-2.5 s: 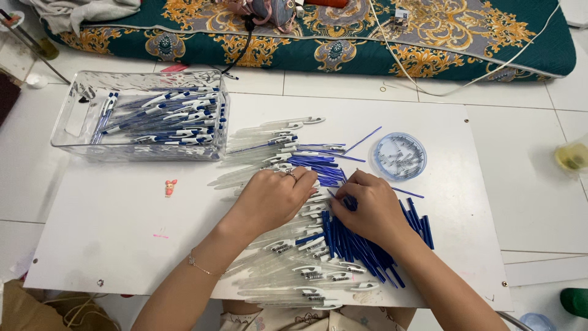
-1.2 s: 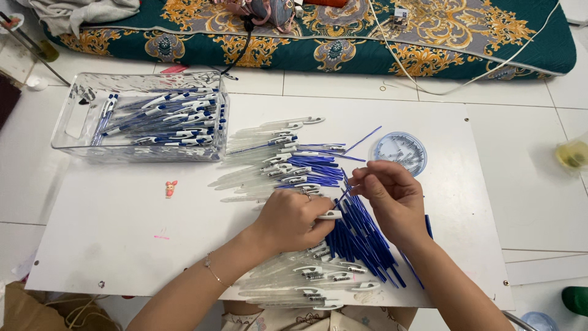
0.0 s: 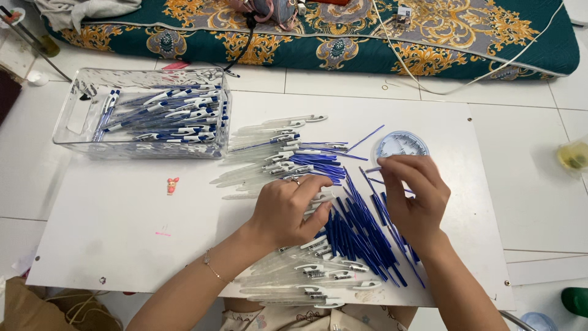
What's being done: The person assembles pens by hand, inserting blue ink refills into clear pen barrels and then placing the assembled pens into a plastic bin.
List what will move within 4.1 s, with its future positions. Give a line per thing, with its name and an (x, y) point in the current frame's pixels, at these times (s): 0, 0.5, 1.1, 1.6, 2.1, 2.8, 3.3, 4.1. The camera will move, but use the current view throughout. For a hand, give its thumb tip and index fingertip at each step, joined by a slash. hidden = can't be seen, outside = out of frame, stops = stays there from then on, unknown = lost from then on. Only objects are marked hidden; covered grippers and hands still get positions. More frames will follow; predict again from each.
clear pen barrel with white clip: (299, 202) (300, 203) (290, 186) (291, 184) (293, 191) (300, 191) (298, 186) (301, 191)
thin blue ink refill: (379, 169) (366, 182) hidden hidden hidden hidden hidden hidden
dark blue plastic pen tube: hidden hidden hidden hidden (365, 196) (384, 177) (373, 180) (352, 195)
left hand: (330, 205)/(330, 185) (329, 204)/(331, 184) (322, 182)/(318, 177) (319, 186)/(315, 178) (321, 191)/(323, 181) (328, 190)/(340, 169) (324, 185)/(324, 174) (328, 186)/(329, 188)
right hand: (386, 163)/(377, 161) (370, 177)/(352, 182) (353, 199)/(343, 196) (340, 202)/(342, 199) (349, 193)/(352, 191) (397, 175)/(402, 176) (381, 180)/(395, 175) (353, 197)/(360, 195)

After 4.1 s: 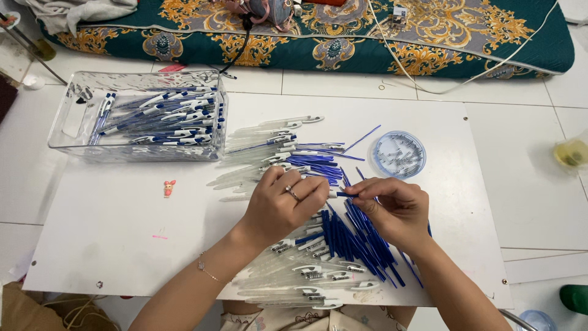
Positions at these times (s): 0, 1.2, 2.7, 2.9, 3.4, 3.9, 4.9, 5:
clear pen barrel with white clip: (299, 191) (244, 146) hidden hidden hidden hidden hidden hidden
clear pen barrel with white clip: hidden hidden (292, 200) (292, 200) (293, 200) (293, 200) (294, 214) (295, 217)
left hand: (326, 186)/(326, 188) (266, 136)/(275, 135) (313, 219)/(314, 206) (318, 217)/(318, 208) (319, 216)/(318, 207) (316, 212)/(317, 205) (334, 218)/(332, 210) (340, 224)/(337, 215)
right hand: (350, 197)/(358, 195) (336, 199)/(332, 193) (395, 147)/(398, 141) (371, 165)/(367, 156) (360, 187)/(352, 189) (358, 182)/(369, 177) (362, 183)/(357, 188) (364, 178)/(357, 181)

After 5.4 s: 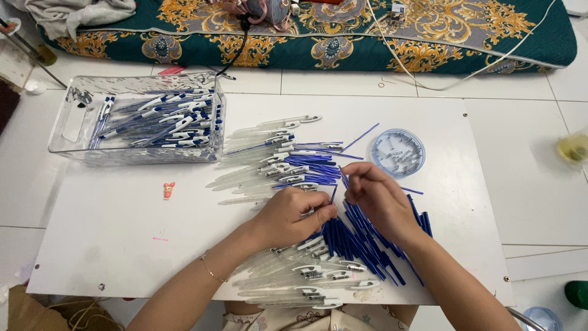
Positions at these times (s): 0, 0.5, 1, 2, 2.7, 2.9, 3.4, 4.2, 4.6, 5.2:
clear pen barrel with white clip: (290, 215) (291, 218) (288, 212) (294, 205) (294, 173) (295, 173) (291, 179) (292, 184) (291, 183) (300, 180)
thin blue ink refill: (334, 195) (340, 200) (328, 194) (354, 184) (317, 166) hidden hidden hidden hidden hidden
dark blue plastic pen tube: hidden hidden hidden hidden hidden hidden hidden hidden (351, 203) (356, 183)
left hand: (336, 207)/(326, 222) (335, 216)/(324, 226) (335, 198)/(326, 214) (314, 202)/(310, 199) (309, 176)/(316, 168) (313, 175)/(317, 166) (316, 178)/(324, 176) (318, 180)/(323, 179) (318, 179)/(322, 179) (320, 176)/(324, 175)
right hand: (361, 183)/(343, 172) (352, 185)/(358, 168) (326, 207)/(326, 170) (377, 177)/(370, 178) (354, 180)/(356, 160) (343, 207)/(342, 202) (346, 206)/(352, 204) (346, 195)/(351, 193) (340, 196)/(344, 196) (353, 175)/(350, 177)

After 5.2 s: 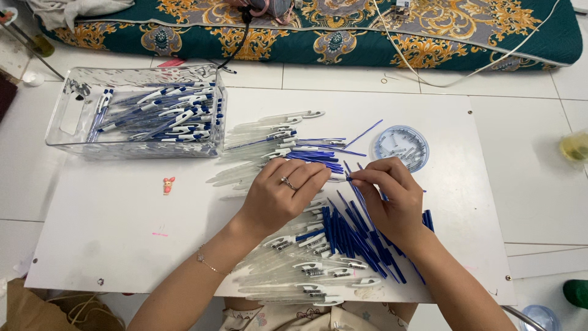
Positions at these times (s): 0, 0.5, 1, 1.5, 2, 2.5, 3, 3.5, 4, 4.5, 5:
clear pen barrel with white clip: (303, 177) (307, 180) (307, 184) (308, 183) (312, 182) (278, 153) (172, 108) hidden hidden hidden hidden
left hand: (324, 172)/(329, 171) (329, 179)/(334, 180) (334, 182)/(334, 185) (332, 184)/(334, 182) (326, 185)/(327, 175) (301, 156)/(310, 155) (178, 123)/(191, 113) (317, 208)/(313, 201) (318, 213)/(329, 216) (322, 212)/(326, 211) (318, 210)/(324, 207)
right hand: (357, 172)/(354, 174) (346, 187)/(347, 175) (346, 191)/(349, 182) (344, 195)/(351, 177) (352, 186)/(350, 179) (340, 190)/(345, 162) (343, 183)/(335, 173) (359, 182)/(361, 183) (349, 205)/(351, 202) (347, 198)/(353, 201) (351, 191)/(355, 190)

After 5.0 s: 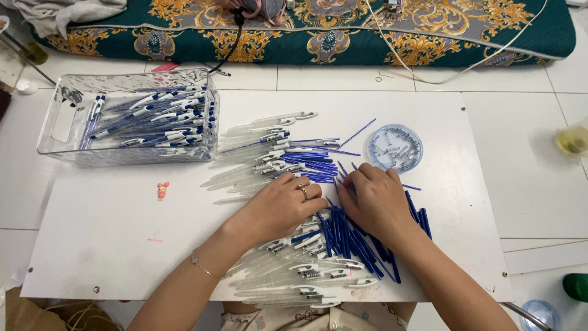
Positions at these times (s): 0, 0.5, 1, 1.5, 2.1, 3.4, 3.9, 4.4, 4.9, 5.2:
dark blue plastic pen tube: hidden (330, 200) (319, 198) (303, 183) (300, 175) (305, 186) (304, 188) (307, 185) (308, 189) (309, 192)
thin blue ink refill: hidden hidden hidden (333, 187) (294, 192) (333, 175) (344, 188) (352, 162) (362, 163) (360, 165)
left hand: (311, 209)/(317, 205) (311, 200)/(314, 196) (309, 201)/(306, 199) (328, 197)/(303, 203) (310, 182)/(298, 189) (318, 189)/(309, 193) (332, 199)/(310, 198) (295, 185)/(296, 183) (297, 187)/(294, 188) (299, 186)/(296, 189)
right hand: (344, 188)/(348, 187) (344, 191)/(347, 189) (346, 181)/(348, 180) (343, 180)/(339, 169) (392, 155)/(387, 146) (356, 166)/(359, 157) (325, 200)/(324, 190) (357, 158)/(353, 156) (354, 167)/(343, 166) (354, 167)/(342, 165)

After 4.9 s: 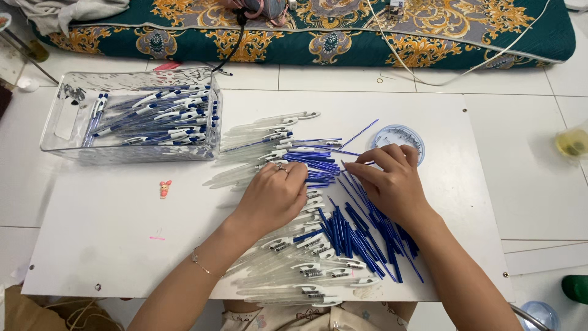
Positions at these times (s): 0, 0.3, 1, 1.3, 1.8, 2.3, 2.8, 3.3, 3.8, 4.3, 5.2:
dark blue plastic pen tube: (312, 190) (313, 192) (317, 200) (297, 184) (308, 203) (326, 204) (350, 186) (346, 175) (342, 178) (343, 182) (339, 191)
thin blue ink refill: (366, 164) (364, 165) (335, 183) hidden hidden hidden hidden hidden hidden hidden hidden
clear pen barrel with white clip: (274, 186) (276, 187) (291, 190) (290, 175) (291, 180) (291, 185) (291, 180) (289, 173) (291, 172) (296, 176) (298, 184)
left hand: (301, 187)/(298, 188) (303, 186)/(300, 189) (321, 189)/(311, 197) (314, 173)/(297, 187) (312, 175)/(299, 197) (322, 181)/(312, 190) (314, 177)/(323, 173) (310, 175)/(321, 173) (307, 176)/(321, 170) (316, 184)/(326, 182) (324, 192)/(328, 189)
right hand: (357, 167)/(347, 167) (358, 168)/(346, 166) (346, 186)/(338, 189) (345, 182)/(342, 184) (345, 213)/(350, 206) (333, 211)/(336, 189) (357, 186)/(352, 181) (363, 176)/(355, 172) (355, 179)/(345, 181) (343, 185)/(338, 174) (344, 190)/(341, 189)

